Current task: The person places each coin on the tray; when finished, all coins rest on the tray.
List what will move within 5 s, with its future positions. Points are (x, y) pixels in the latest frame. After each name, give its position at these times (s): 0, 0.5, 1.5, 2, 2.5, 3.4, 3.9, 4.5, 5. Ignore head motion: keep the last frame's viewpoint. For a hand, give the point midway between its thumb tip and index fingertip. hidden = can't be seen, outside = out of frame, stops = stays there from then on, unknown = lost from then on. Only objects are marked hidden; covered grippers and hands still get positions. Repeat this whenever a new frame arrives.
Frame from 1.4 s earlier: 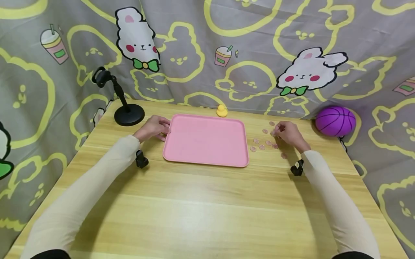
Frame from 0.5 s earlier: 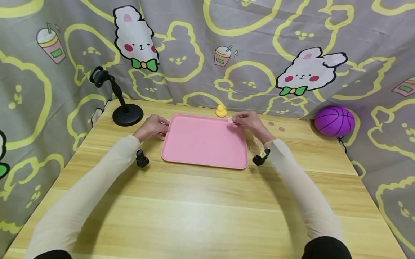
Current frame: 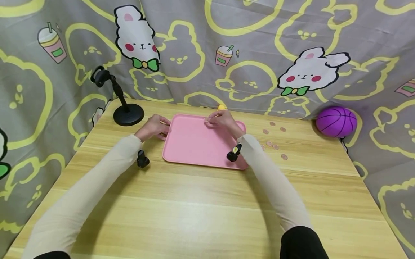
small pinkish coin: (283, 129) (283, 129) (283, 129) (283, 129) (282, 129) (282, 129) (283, 130) (267, 117) (241, 118)
right hand: (209, 119) (202, 122) (215, 119) (244, 115) (268, 118) (286, 126) (286, 130) (267, 119) (242, 119)

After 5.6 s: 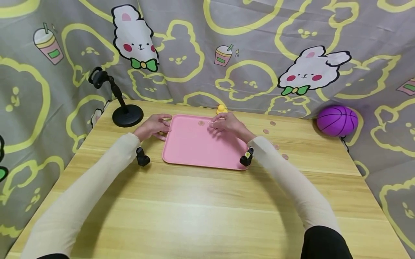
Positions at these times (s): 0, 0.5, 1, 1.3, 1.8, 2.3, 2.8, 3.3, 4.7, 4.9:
small pinkish coin: (212, 124) (201, 129) (196, 134) (198, 132) (201, 129) stops
small pinkish coin: (272, 123) (272, 123) (272, 123) (272, 123) (272, 123) (272, 123) (272, 123) hidden (266, 118) (250, 117)
right hand: (211, 124) (203, 126) (201, 131) (199, 132) (203, 130) (219, 121) (239, 119) (261, 117) (266, 118) (252, 117)

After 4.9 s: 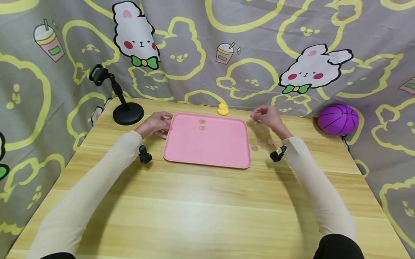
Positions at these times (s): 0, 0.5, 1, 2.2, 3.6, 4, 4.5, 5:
small pinkish coin: (252, 116) (214, 128) (202, 134) stops
small pinkish coin: (266, 130) (266, 130) (266, 130) (266, 130) (267, 130) (267, 130) (263, 127) (238, 123)
right hand: (253, 115) (217, 126) (205, 134) (211, 124) (267, 128) (268, 129) (265, 125) (241, 122)

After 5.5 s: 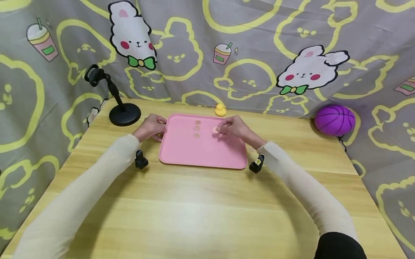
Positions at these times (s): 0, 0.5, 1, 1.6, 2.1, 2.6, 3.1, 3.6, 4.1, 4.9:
small pinkish coin: (216, 129) (200, 140) (197, 143) stops
small pinkish coin: (268, 143) (268, 143) (268, 143) (268, 143) (268, 143) (268, 143) (268, 143) (269, 141) (268, 141) (244, 134)
right hand: (218, 130) (201, 139) (199, 143) (199, 143) (210, 134) (229, 126) (252, 126) (269, 136) (268, 139) (245, 132)

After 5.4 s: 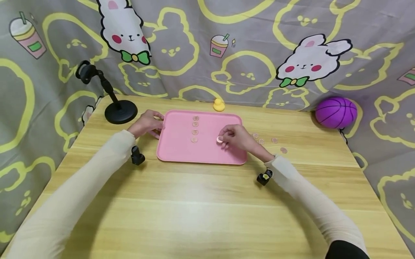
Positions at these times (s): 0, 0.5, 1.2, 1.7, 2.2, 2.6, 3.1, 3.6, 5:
small pinkish coin: (220, 140) (205, 145) (194, 149) stops
small pinkish coin: (283, 150) (283, 150) (283, 150) (283, 150) (283, 150) (283, 150) (283, 150) (283, 150) (287, 140)
right hand: (220, 138) (205, 144) (194, 150) (195, 151) (197, 147) (215, 125) (239, 117) (260, 117) (288, 141)

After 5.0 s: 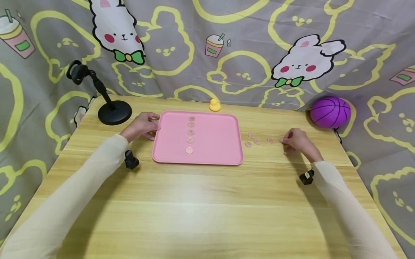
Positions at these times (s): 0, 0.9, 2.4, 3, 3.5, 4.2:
small pinkish coin: (282, 140) (253, 122) (200, 120) stops
right hand: (283, 141) (255, 118) (203, 119) (202, 119) (203, 118) (231, 118)

